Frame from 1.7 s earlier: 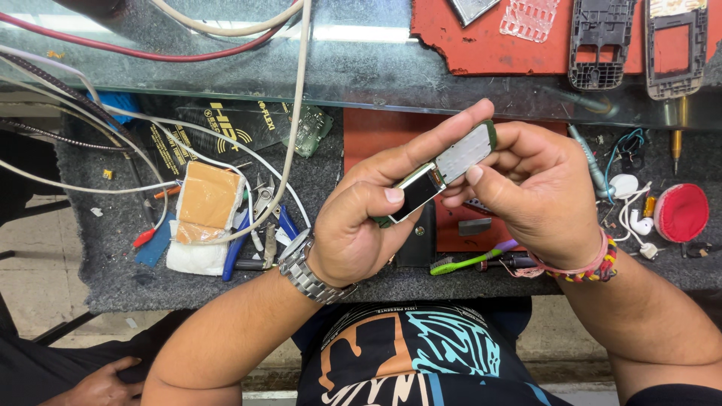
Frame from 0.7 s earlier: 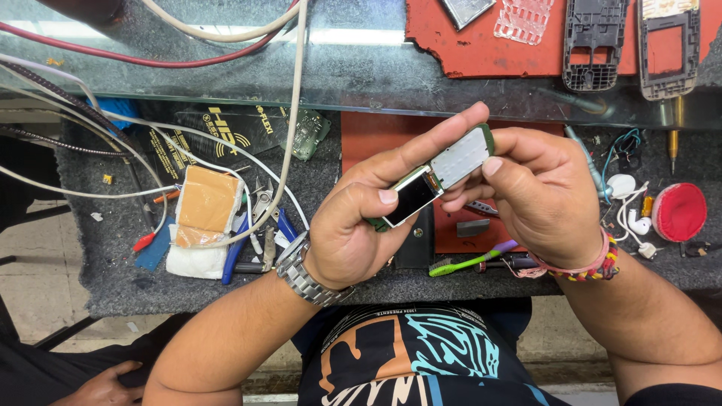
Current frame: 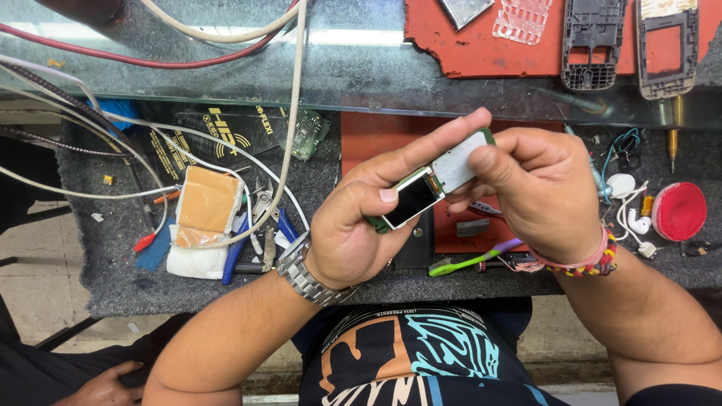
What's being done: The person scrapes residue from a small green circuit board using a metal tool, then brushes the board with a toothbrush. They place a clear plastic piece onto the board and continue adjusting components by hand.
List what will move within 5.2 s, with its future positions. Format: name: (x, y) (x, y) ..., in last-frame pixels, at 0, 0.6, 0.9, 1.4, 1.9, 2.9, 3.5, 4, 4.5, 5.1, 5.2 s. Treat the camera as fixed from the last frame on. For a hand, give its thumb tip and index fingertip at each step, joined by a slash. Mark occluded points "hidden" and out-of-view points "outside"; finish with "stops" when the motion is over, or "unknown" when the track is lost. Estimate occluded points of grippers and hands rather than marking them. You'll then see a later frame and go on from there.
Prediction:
green phone circuit board with screen: (431, 180) (432, 179) (436, 183) (441, 189) (439, 192) (435, 191) (437, 192) stops
left hand: (382, 201)/(465, 133) (393, 193)/(435, 89) (399, 200)/(444, 102) (404, 199)/(451, 101) (403, 202)/(450, 111) (398, 194)/(449, 107) (401, 198)/(450, 111) (402, 198)/(451, 112) (402, 203)/(454, 111) (404, 207)/(453, 114) (403, 209)/(455, 113)
right hand: (483, 153)/(461, 162) (457, 173)/(458, 126) (453, 166)/(455, 147) (471, 136)/(459, 161) (460, 173)/(453, 144) (455, 189)/(447, 149) (451, 184)/(445, 153) (449, 186)/(444, 154) (451, 190)/(445, 153) stops

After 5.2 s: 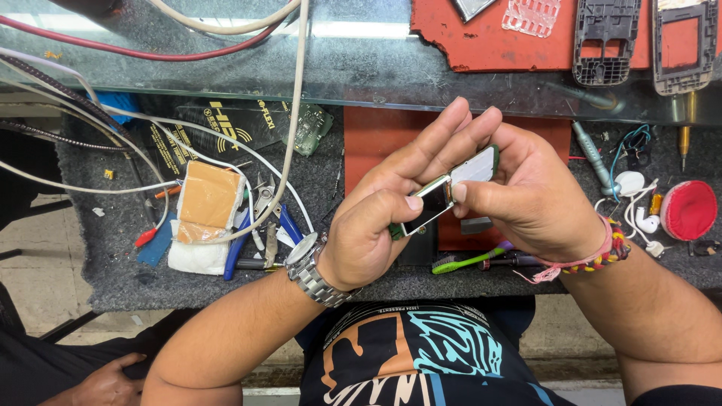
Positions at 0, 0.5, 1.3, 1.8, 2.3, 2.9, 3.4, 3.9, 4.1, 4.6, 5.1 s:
green phone circuit board with screen: (446, 192) (447, 192) (444, 191) (444, 191) (440, 190) (441, 191) (412, 163) (425, 178) (427, 179) (431, 180) (433, 182)
small flat metal scraper blade: (476, 224) (476, 224) (476, 224) (476, 224) (476, 224) (476, 224) (473, 225) (469, 213) (467, 208) (461, 190) (459, 192)
left hand: (407, 206)/(461, 108) (407, 208)/(463, 105) (403, 200)/(458, 108) (403, 199)/(460, 110) (398, 199)/(454, 105) (399, 205)/(456, 111) (353, 163)/(423, 63) (359, 160)/(453, 87) (370, 177)/(457, 89) (382, 183)/(465, 97) (387, 186)/(467, 101)
right hand: (458, 188)/(450, 150) (465, 184)/(448, 147) (459, 190)/(447, 150) (458, 194)/(446, 150) (458, 202)/(445, 145) (455, 200)/(446, 141) (487, 228)/(482, 211) (482, 236)/(473, 225) (481, 260)/(481, 247) (476, 191)/(474, 170) (474, 196)/(466, 175)

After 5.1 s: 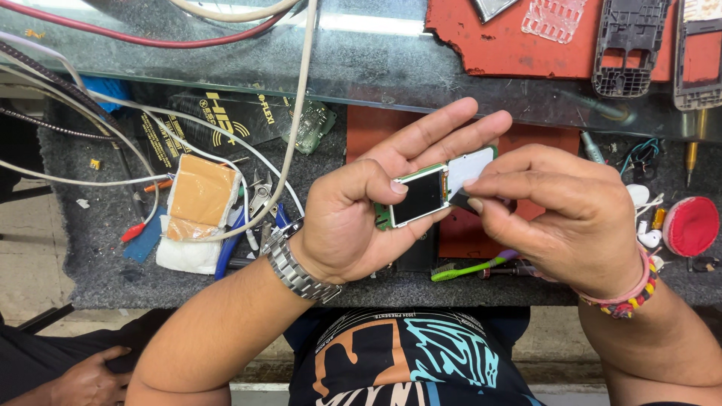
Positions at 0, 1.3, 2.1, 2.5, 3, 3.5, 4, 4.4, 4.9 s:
green phone circuit board with screen: (438, 188) (439, 182) (438, 181) (437, 180) (434, 176) (432, 175) (443, 186) (448, 206) (410, 157)
small flat metal scraper blade: (464, 200) (466, 194) (465, 194) (465, 194) (462, 198) (461, 205) (455, 229) (455, 227) hidden
left hand: (390, 191)/(477, 105) (379, 209)/(458, 95) (380, 209)/(456, 94) (376, 207)/(454, 94) (372, 205)/(450, 91) (366, 202)/(446, 79) (385, 229)/(457, 88) (409, 253)/(477, 139) (350, 194)/(409, 41)
right hand: (478, 203)/(471, 181) (477, 196)/(483, 171) (477, 195)/(482, 172) (474, 197)/(482, 173) (472, 200)/(478, 178) (466, 209)/(468, 189) (465, 214)/(451, 207) (460, 211)/(452, 209) (481, 166)/(495, 164)

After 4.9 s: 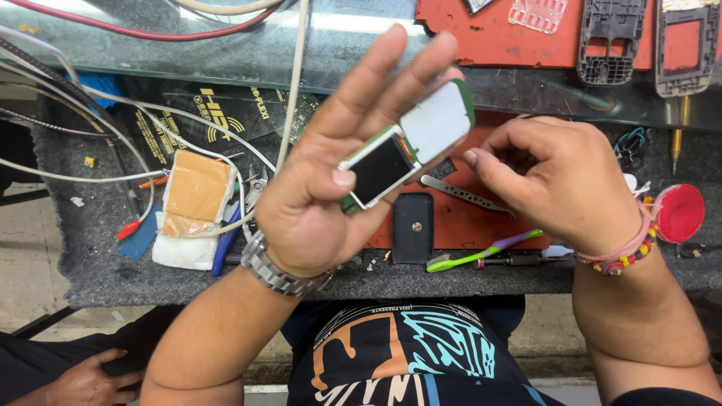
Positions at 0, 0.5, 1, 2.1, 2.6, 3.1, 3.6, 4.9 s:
green phone circuit board with screen: (404, 147) (411, 149) (422, 169) (429, 186) (431, 179) (395, 133) (390, 123) (395, 118)
curved metal tweezers: (466, 196) (458, 193) (474, 214) hidden hidden (476, 210) stops
left hand: (346, 183)/(400, 34) (344, 142)/(423, 50) (359, 139)/(419, 121) (422, 206)/(447, 86) (433, 221)/(442, 95) (410, 171)/(393, 57) (390, 143)/(394, 57) (384, 129)/(406, 58)
right hand: (474, 158)/(487, 157) (473, 214)/(473, 189) (476, 201)/(486, 189) (482, 237)/(496, 233) (475, 220)/(492, 223) (542, 154)/(589, 155) (445, 216)/(459, 204) (535, 100)/(556, 86)

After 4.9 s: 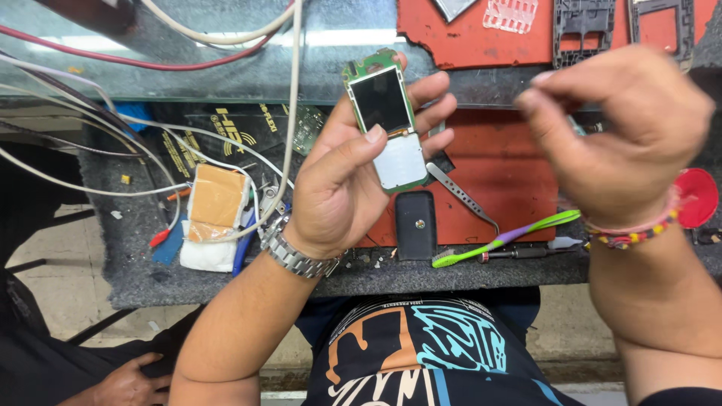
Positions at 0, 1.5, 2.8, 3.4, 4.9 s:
green phone circuit board with screen: (386, 122) (447, 216) (428, 226) stops
clear plastic keypad membrane: (510, 14) (474, 179) (425, 179) (390, 151) (402, 169)
green and purple toothbrush: (505, 238) (505, 238) (494, 242) (443, 167) (561, 118)
left hand: (378, 133)/(396, 66) (439, 227)/(458, 192) (397, 115)/(477, 113) (333, 96)/(412, 117) (380, 112)/(432, 93)
right hand: (523, 96)/(542, 81) (469, 195)/(481, 160) (537, 249)/(527, 226) (501, 195)/(472, 167) (544, 166)/(553, 138)

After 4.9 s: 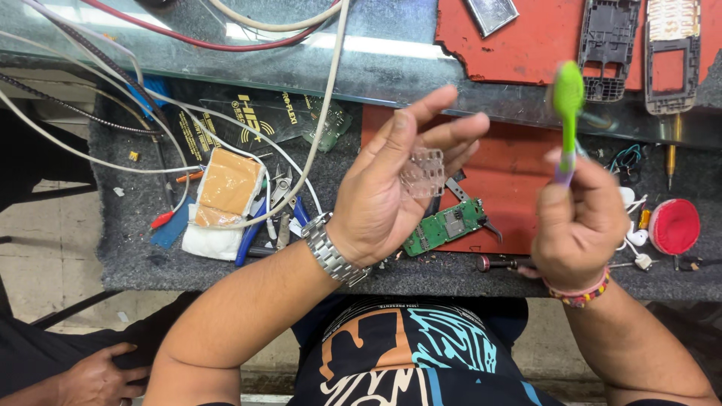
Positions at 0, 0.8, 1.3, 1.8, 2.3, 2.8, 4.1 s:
clear plastic keypad membrane: (422, 173) (427, 200) (400, 163) (392, 159) (389, 153) (403, 162) (403, 169)
green and purple toothbrush: (567, 141) (442, 217) (435, 197) (444, 185) (458, 168) (493, 153) (473, 181)
left hand: (401, 117)/(451, 105) (381, 100)/(469, 107) (374, 98)/(454, 115) (360, 88)/(443, 83) (360, 83)/(436, 73) (372, 93)/(445, 86) (352, 84)/(455, 95)
right hand: (548, 185)/(558, 160) (451, 224)/(458, 189) (472, 214)/(462, 190) (490, 203)/(476, 174) (507, 178)/(500, 157) (504, 183)/(503, 159) (495, 205)/(495, 177)

